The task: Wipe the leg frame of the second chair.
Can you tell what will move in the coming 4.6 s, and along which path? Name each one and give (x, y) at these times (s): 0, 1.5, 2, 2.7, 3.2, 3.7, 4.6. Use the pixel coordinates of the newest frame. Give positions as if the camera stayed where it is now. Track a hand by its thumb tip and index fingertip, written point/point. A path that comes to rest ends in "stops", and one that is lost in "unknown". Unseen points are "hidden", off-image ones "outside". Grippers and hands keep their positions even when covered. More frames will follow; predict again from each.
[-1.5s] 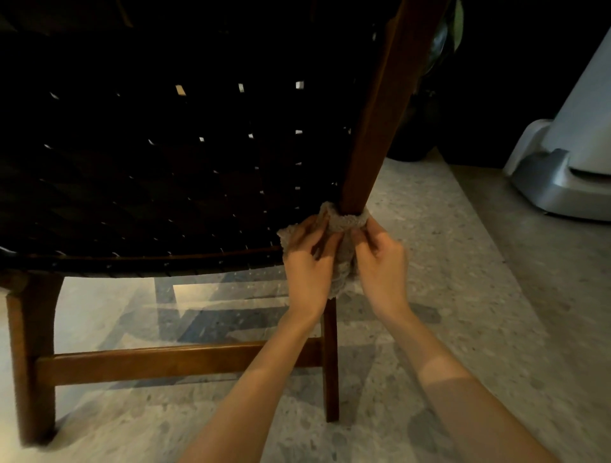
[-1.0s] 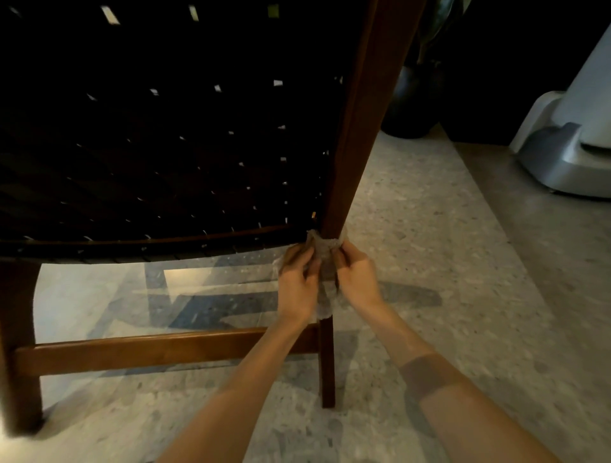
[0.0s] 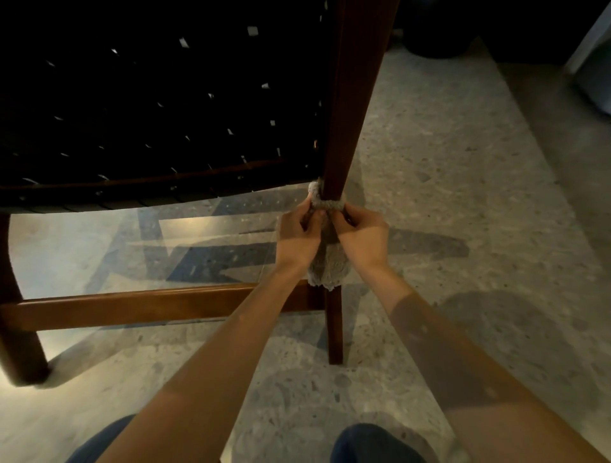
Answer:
gray cleaning cloth: (328, 239) (333, 316) (337, 328) (335, 323) (330, 219) (329, 248) (326, 297)
left hand: (319, 209)/(327, 200) (329, 309)/(334, 320) (331, 312)/(333, 321) (331, 316)/(335, 321) (314, 205)/(312, 199) (323, 243)/(329, 242) (317, 262)/(314, 241)
right hand: (333, 210)/(326, 212) (340, 304)/(331, 304) (342, 307)/(334, 312) (339, 322)/(331, 303) (336, 205)/(335, 185) (338, 237)/(328, 235) (330, 276)/(334, 271)

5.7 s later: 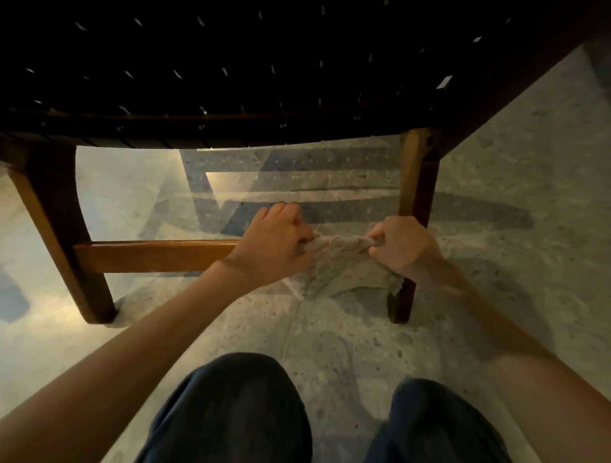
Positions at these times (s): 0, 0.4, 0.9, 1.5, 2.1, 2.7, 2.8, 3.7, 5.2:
gray cleaning cloth: (336, 263) (315, 272) (322, 250) (223, 257) (165, 258) (330, 255) (327, 255) (151, 259) (313, 277)
left hand: (316, 248)/(310, 240) (277, 241)/(278, 240) (308, 259)/(305, 228) (208, 266)/(197, 239) (154, 272)/(135, 236) (315, 266)/(313, 226) (312, 264)/(310, 226) (142, 271)/(128, 234) (278, 287)/(287, 267)
right hand: (369, 242)/(362, 239) (366, 243)/(359, 244) (333, 263)/(340, 233) (228, 268)/(243, 232) (171, 266)/(183, 234) (330, 262)/(345, 234) (328, 259)/(343, 231) (149, 269)/(161, 231) (343, 287)/(339, 264)

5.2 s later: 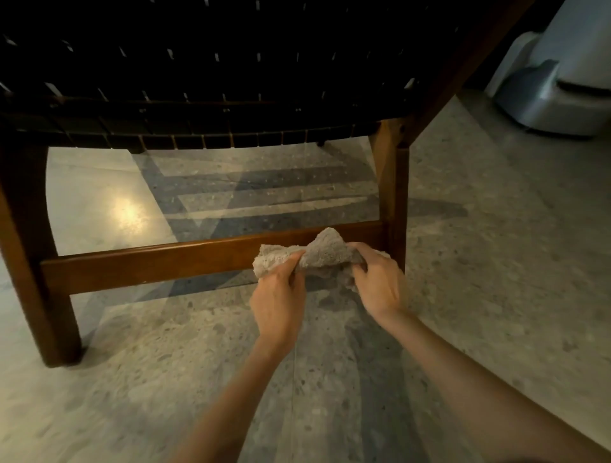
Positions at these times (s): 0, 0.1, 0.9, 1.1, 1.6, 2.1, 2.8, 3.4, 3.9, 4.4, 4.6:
gray cleaning cloth: (325, 253) (318, 258) (340, 265) (338, 265) (216, 280) (170, 285) (338, 262) (316, 215) (354, 175) (398, 113) (431, 17)
left hand: (296, 265)/(302, 245) (296, 272)/(298, 249) (314, 266)/(307, 260) (313, 269)/(306, 255) (180, 288)/(169, 278) (135, 292)/(110, 282) (319, 268)/(317, 262) (288, 219)/(286, 222) (315, 173)/(314, 174) (341, 94)/(340, 92) (345, 23)/(325, 23)
right hand: (352, 260)/(344, 241) (346, 268)/(340, 246) (360, 260)/(362, 254) (365, 258)/(362, 251) (238, 281)/(243, 266) (199, 286)/(207, 272) (369, 254)/(372, 246) (346, 194)/(354, 183) (393, 159)/(405, 155) (441, 63)/(447, 63) outside

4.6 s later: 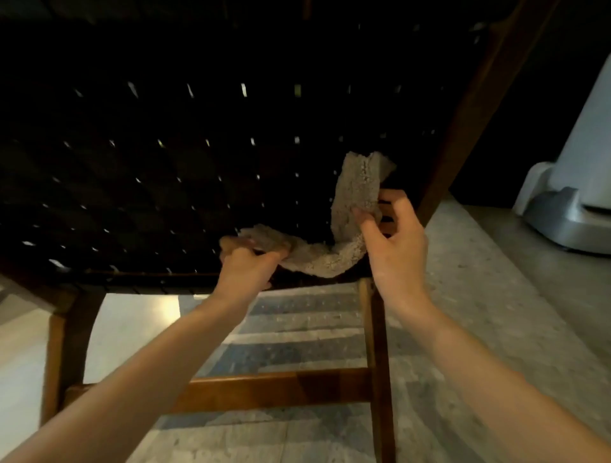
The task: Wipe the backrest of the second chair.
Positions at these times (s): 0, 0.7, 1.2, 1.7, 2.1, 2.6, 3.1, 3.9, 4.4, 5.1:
gray cleaning cloth: (334, 246) (320, 297) (323, 283) (278, 295) (348, 208) (401, 99) (369, 160) (362, 176) (342, 255) (325, 105)
left hand: (285, 243)/(272, 242) (307, 226)/(311, 217) (301, 255)/(310, 233) (275, 232)/(267, 194) (293, 196)/(288, 159) (269, 202)/(283, 134) (262, 209)/(279, 146) (257, 227)/(280, 172) (261, 231)/(284, 175) (218, 206)/(226, 137)
right hand: (360, 206)/(364, 193) (314, 230)/(327, 195) (355, 187)/(371, 180) (298, 287)/(319, 206) (380, 212)/(392, 171) (373, 89)/(358, 64) (370, 179)/(342, 148) (370, 198)/(340, 170) (356, 283)/(326, 257) (332, 114)/(302, 58)

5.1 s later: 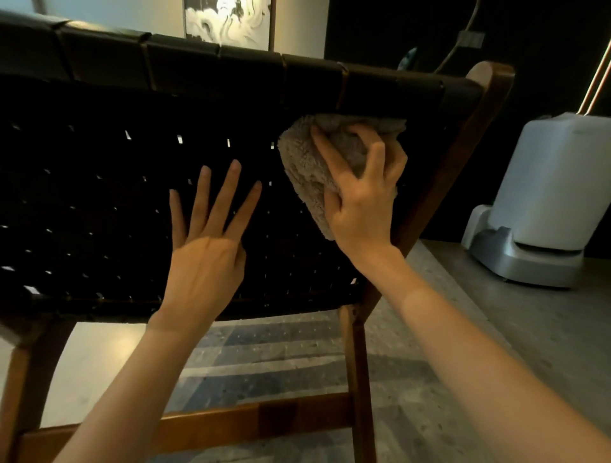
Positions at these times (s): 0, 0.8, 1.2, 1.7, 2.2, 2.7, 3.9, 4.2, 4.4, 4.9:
gray cleaning cloth: (336, 162) (294, 291) (291, 161) (275, 227) (268, 302) (240, 153) (230, 273) (182, 142) (183, 145) (217, 295)
left hand: (233, 238)/(250, 181) (222, 253)/(253, 198) (200, 237)/(209, 174) (184, 244)/(194, 183) (176, 245)/(192, 183) (160, 238)/(158, 166) (129, 246)/(124, 170) (117, 247)/(98, 166) (126, 246)/(98, 173) (83, 270)/(89, 195)
right hand: (340, 169)/(321, 128) (295, 301)/(274, 284) (306, 162)/(292, 129) (270, 234)/(253, 215) (260, 308)/(237, 295) (247, 145)/(228, 113) (224, 285)/(203, 261) (177, 137)/(145, 96) (184, 149)/(144, 105) (210, 305)/(190, 295)

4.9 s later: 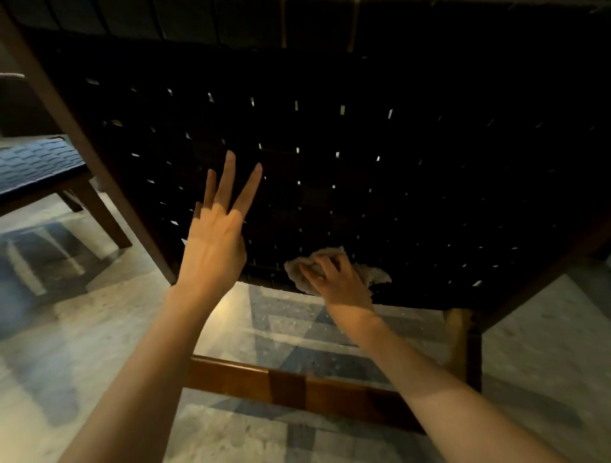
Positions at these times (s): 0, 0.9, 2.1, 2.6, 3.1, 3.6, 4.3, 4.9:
gray cleaning cloth: (330, 272) (305, 117) (224, 101) (242, 184) (241, 254) (153, 97) (221, 254) (98, 106)
left hand: (235, 231)/(253, 163) (210, 222)/(209, 152) (152, 213)/(137, 138) (135, 203)/(123, 132) (115, 196)/(99, 125) (101, 174)/(53, 97) (99, 210)/(69, 135) (71, 203)/(40, 119)
right hand: (323, 280)/(306, 268) (297, 129)/(259, 71) (223, 111)/(187, 62) (237, 190)/(202, 161) (226, 260)/(200, 238) (139, 106)/(104, 49) (198, 266)/(180, 246) (84, 105)/(87, 64)

